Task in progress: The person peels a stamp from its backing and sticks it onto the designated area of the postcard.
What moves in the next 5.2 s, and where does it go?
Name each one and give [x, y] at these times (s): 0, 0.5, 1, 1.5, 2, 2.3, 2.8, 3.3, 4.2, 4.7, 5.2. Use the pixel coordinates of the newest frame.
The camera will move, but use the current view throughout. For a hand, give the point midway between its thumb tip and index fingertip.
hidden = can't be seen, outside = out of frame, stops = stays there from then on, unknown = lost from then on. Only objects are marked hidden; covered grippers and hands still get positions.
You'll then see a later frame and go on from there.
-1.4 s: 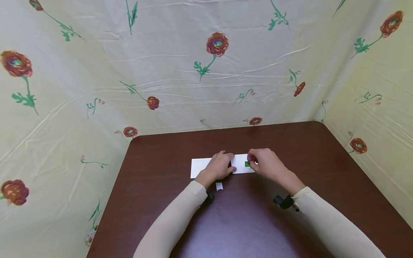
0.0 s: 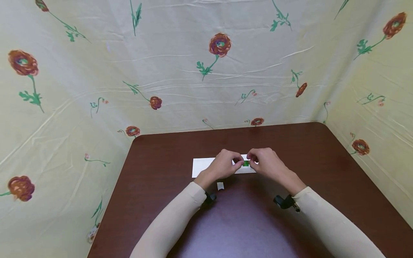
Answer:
small white stamp backing paper: hidden hidden hidden hidden hidden hidden [244, 164] [248, 162] [259, 185] [255, 185] [255, 185]
right hand: [242, 162] [241, 165] [239, 166] [239, 166] [238, 166] [237, 167] [238, 165] [244, 162] [258, 182] [256, 177] unknown

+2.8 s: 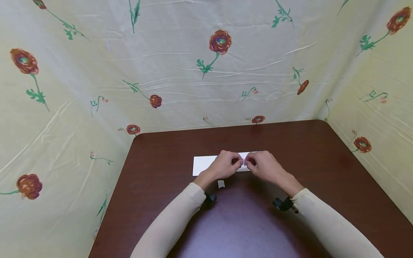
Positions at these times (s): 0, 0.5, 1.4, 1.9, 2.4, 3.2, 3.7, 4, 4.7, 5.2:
green postage stamp: [243, 162] [243, 162] [246, 163] [247, 164] [250, 165] [244, 163] [245, 160] [245, 161] [245, 159] [248, 153]
small white stamp backing paper: [245, 162] [249, 160] [260, 183] [255, 183] stops
left hand: [236, 162] [233, 162] [235, 163] [236, 164] [240, 166] [236, 163] [234, 159] [235, 159] [235, 159] [238, 153]
right hand: [239, 164] [245, 160] [259, 180] [257, 176] unknown

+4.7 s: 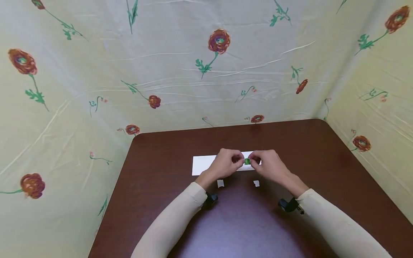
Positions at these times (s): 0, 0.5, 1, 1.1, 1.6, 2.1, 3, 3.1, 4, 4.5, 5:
green postage stamp: [247, 161] [251, 155] [256, 149] [256, 150] [261, 153] [262, 150] [261, 154] stops
left hand: [237, 161] [240, 155] [246, 149] [247, 150] [251, 152] [251, 150] [251, 154] stops
right hand: [243, 161] [247, 153] [252, 149] [253, 149] [257, 151] [257, 149] [256, 153] stops

